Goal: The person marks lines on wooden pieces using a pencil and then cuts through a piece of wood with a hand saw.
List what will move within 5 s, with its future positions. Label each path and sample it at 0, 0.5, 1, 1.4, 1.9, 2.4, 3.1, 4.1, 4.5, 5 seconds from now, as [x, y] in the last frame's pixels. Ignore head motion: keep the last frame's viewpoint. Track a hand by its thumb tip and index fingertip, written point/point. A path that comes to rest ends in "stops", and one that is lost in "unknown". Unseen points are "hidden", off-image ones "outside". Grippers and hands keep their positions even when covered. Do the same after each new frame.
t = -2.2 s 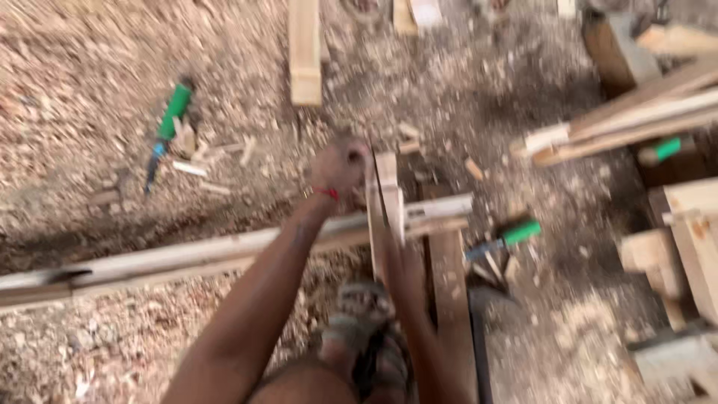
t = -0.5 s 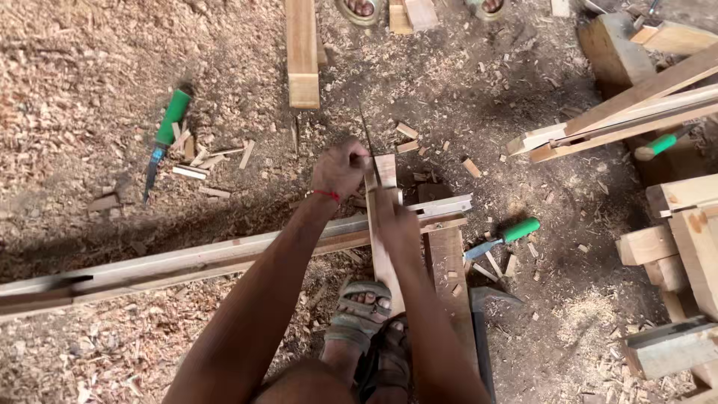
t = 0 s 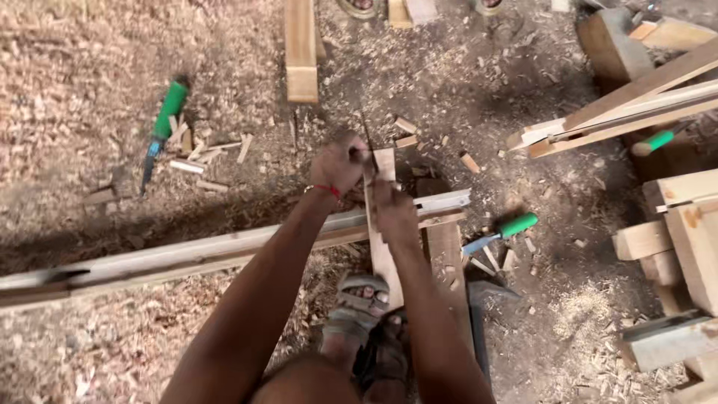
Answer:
hand saw with wooden handle: [374, 163] [377, 163] [375, 200] [385, 213] [384, 195] [369, 169] [388, 223] [388, 201] [389, 216] [395, 221]
short light wooden plank with tenon ends: [380, 230] [382, 217] [375, 202] [380, 221] [381, 221] [377, 227] [380, 218] [385, 221] stops
right hand: [379, 195]/[377, 219] [382, 192]/[382, 226] [379, 222]/[379, 237] [396, 244]/[383, 257] [392, 214]/[380, 233] [380, 189]/[373, 217] [409, 260]/[393, 275] [395, 218]/[387, 236] [400, 244]/[383, 254] [410, 256]/[414, 239]

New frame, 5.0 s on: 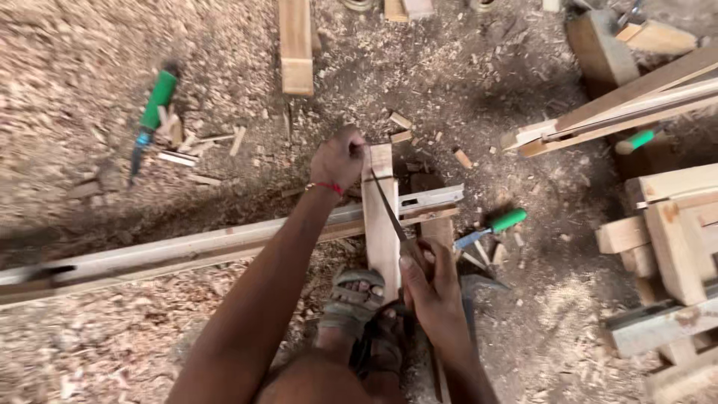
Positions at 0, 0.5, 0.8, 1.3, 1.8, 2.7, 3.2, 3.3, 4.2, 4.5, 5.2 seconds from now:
hand saw with wooden handle: [395, 222] [393, 212] [397, 213] [391, 210] [369, 171] [373, 191] [371, 190] [364, 177] [371, 182] [366, 179] [360, 182]
short light wooden plank with tenon ends: [380, 222] [376, 220] [379, 218] [377, 222] [372, 218] [373, 225] [371, 222] [372, 221] [361, 216] [371, 217] [369, 223]
right hand: [410, 257]/[412, 240] [403, 237]/[408, 231] [414, 245]/[414, 236] [401, 231]/[406, 227] [376, 185]/[386, 186] [396, 204]/[401, 200] [393, 185]/[397, 193] [376, 175]/[383, 184] [399, 182]/[399, 190] [372, 180]/[380, 172] [364, 175]/[368, 166]

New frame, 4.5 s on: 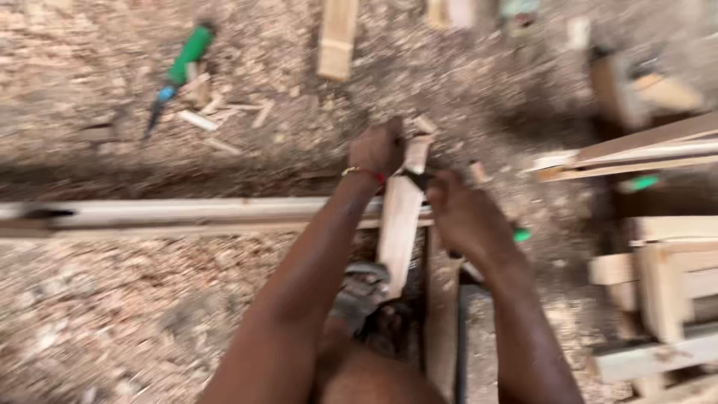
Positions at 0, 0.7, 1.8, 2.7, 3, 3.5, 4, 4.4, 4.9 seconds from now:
hand saw with wooden handle: [417, 180] [414, 181] outside [431, 273] [409, 258] [396, 251] [398, 253] [397, 244] [398, 244]
short light wooden plank with tenon ends: [402, 217] [399, 223] [333, 175] [307, 215] [305, 213] [304, 210] [300, 208] [300, 207] [299, 214]
left hand: [397, 132]/[395, 134] [396, 142]/[392, 143] [380, 173]/[398, 145] [360, 219]/[356, 196] [357, 223]/[346, 211] [385, 206]/[355, 206] [380, 205]/[352, 203] [381, 201]/[352, 208] [372, 213]/[364, 194]
right hand: [427, 182]/[431, 174] [422, 176]/[423, 166] outside [430, 320]/[426, 315] [413, 297]/[404, 310] [403, 290]/[397, 304] [407, 295]/[399, 302] [404, 278]/[399, 286] [406, 287]/[401, 303]

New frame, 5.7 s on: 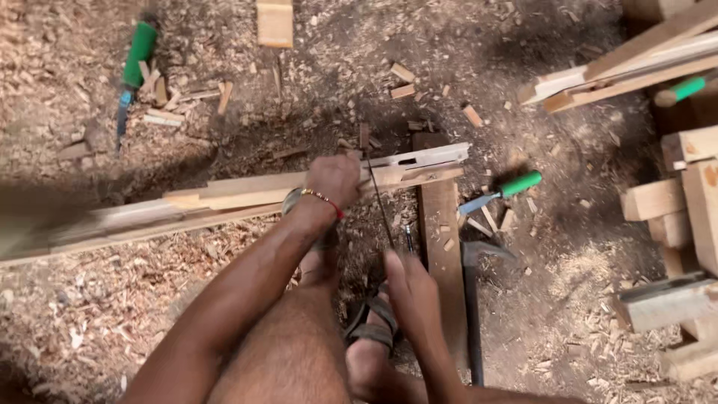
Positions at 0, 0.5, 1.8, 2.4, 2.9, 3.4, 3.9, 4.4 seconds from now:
hand saw with wooden handle: [381, 209] [386, 221] [378, 229] [366, 176] [369, 176] [373, 223] [376, 217] [377, 196]
short light wooden plank with tenon ends: [283, 189] [282, 179] [279, 179] [279, 182] [280, 171] [280, 181] [284, 180] [286, 186]
right hand: [393, 253]/[390, 259] [395, 265]/[394, 270] [386, 259]/[385, 266] [370, 196]/[369, 206] [374, 206]/[373, 217] [382, 256]/[384, 261] [383, 252]/[383, 261] [382, 227]/[383, 240]

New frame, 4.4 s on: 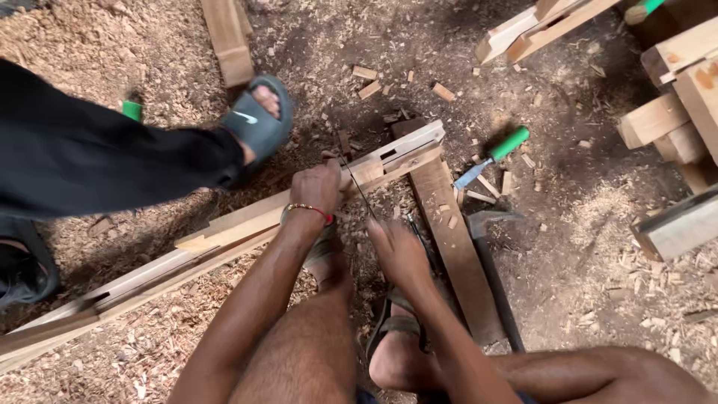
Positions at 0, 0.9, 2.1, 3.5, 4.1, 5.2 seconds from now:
hand saw with wooden handle: [362, 196] [366, 205] [418, 246] [421, 262] [388, 213] [356, 179]
left hand: [337, 187]/[328, 172] [344, 190]/[332, 171] [206, 222]/[224, 219] [249, 231]/[263, 218] [342, 182]/[327, 171] [341, 180]/[341, 164]
right hand: [372, 224]/[381, 236] [378, 225]/[387, 232] [428, 280]/[440, 284] [416, 300]/[431, 298] [403, 258]/[404, 268] [369, 204]/[375, 223]

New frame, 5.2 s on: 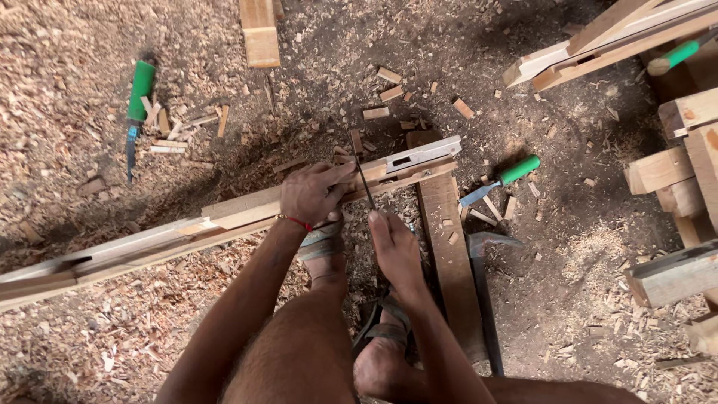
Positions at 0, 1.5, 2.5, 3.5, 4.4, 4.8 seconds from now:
hand saw with wooden handle: [366, 189] [374, 206] [363, 173] hidden [363, 195] [368, 210]
short light wooden plank with tenon ends: [280, 201] [282, 193] [286, 194] [308, 189] [276, 194] [277, 192]
left hand: [349, 187]/[350, 171] [345, 178]/[342, 166] [345, 168]/[346, 162] [322, 160]/[317, 158] [343, 173]/[338, 163] [338, 176]/[335, 165]
right hand: [377, 216]/[378, 236] [388, 243]/[390, 253] [373, 204]/[378, 208] unknown

